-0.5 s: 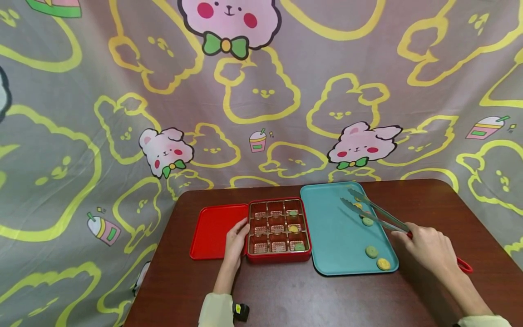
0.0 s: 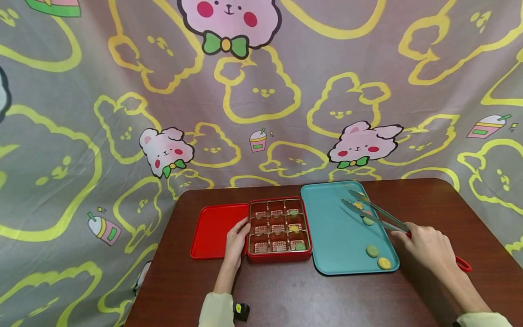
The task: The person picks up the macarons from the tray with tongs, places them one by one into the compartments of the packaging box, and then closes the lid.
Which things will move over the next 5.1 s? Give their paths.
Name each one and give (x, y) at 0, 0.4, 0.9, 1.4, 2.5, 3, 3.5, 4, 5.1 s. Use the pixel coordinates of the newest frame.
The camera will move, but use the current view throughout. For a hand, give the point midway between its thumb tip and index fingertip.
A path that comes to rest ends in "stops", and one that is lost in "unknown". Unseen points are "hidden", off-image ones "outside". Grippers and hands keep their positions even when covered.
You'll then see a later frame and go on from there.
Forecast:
metal tongs with red handles: (400, 226) (401, 227) (400, 228) (401, 227) (403, 226) (405, 224) (402, 220) (389, 217) (356, 212)
yellow macaron: (358, 206) (358, 206) (358, 206) (358, 206) (359, 202) (360, 195) (359, 192) (346, 188) (314, 187)
right hand: (400, 235) (400, 236) (400, 237) (401, 236) (404, 235) (405, 231) (401, 227) (387, 223) (356, 219)

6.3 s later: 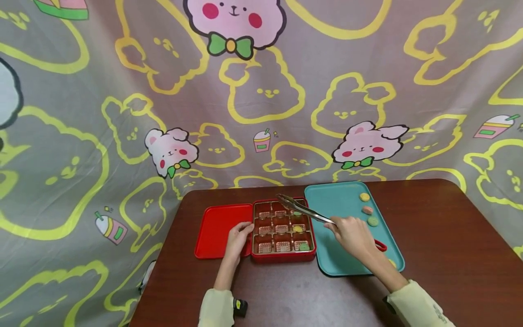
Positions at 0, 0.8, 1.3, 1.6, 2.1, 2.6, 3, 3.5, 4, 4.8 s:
metal tongs with red handles: (327, 221) (322, 222) (338, 217) (364, 214) (395, 221) (409, 227) (415, 233) stops
yellow macaron: (287, 203) (282, 206) (279, 213) stops
right hand: (330, 229) (326, 231) (343, 226) (363, 220) (396, 230) (411, 238) (416, 242) stops

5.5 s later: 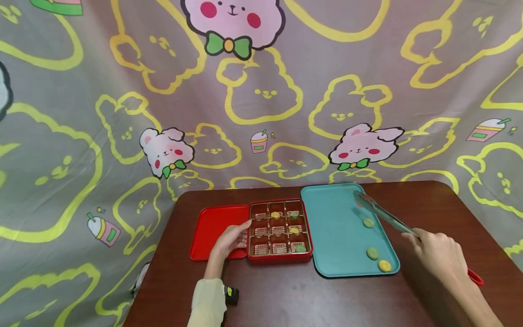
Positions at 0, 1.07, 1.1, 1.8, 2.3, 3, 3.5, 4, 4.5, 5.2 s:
metal tongs with red handles: (411, 233) (388, 225) (388, 225) (360, 230) (347, 232) (334, 235) (329, 237) stops
pink macaron: (364, 201) (342, 195) (341, 195) (316, 203) (303, 209) (291, 213) (284, 216) stops
right hand: (409, 240) (386, 231) (385, 231) (361, 237) (351, 243) (336, 244) (332, 248) stops

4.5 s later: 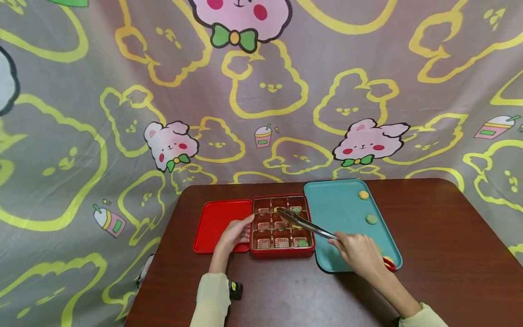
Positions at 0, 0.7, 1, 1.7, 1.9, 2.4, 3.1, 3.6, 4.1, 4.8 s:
metal tongs with red handles: (332, 236) (333, 234) (332, 233) (331, 235) (332, 234) (341, 232) (364, 229) (389, 227) (406, 225) (406, 222)
right hand: (335, 247) (336, 243) (335, 244) (333, 245) (335, 243) (344, 243) (368, 240) (389, 235) (406, 235) (405, 233)

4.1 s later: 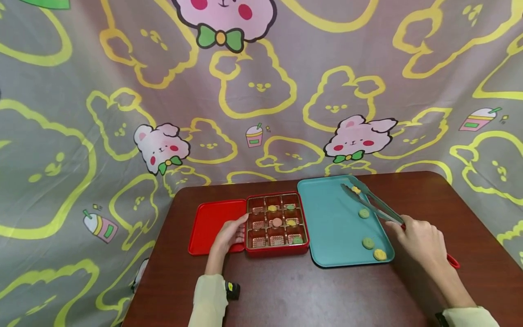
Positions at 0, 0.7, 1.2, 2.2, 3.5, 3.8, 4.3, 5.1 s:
metal tongs with red handles: (396, 219) (396, 216) (393, 214) (392, 215) (379, 217) (370, 222) (361, 226) (353, 235)
yellow macaron: (355, 190) (355, 190) (355, 190) (356, 189) (340, 186) (323, 190) (311, 194) (299, 206)
right hand: (397, 229) (396, 227) (394, 226) (393, 225) (378, 224) (372, 232) (360, 233) (356, 245)

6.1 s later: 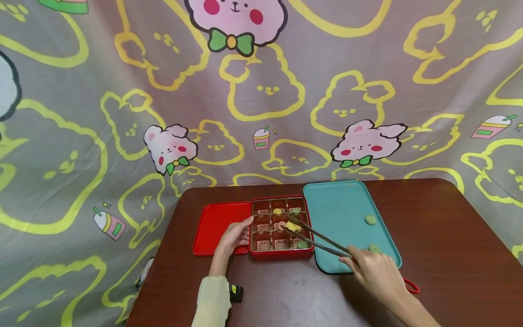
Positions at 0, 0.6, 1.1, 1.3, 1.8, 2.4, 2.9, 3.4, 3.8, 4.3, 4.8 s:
metal tongs with red handles: (344, 253) (339, 257) (336, 258) (335, 258) (342, 255) (356, 248) (372, 244) (381, 246) (386, 246) (400, 245) (421, 246)
yellow macaron: (291, 226) (285, 232) (283, 235) (280, 245) stops
right hand: (348, 264) (341, 266) (338, 268) (337, 269) (345, 264) (361, 260) (372, 253) (378, 253) (384, 253) (397, 251) (417, 253)

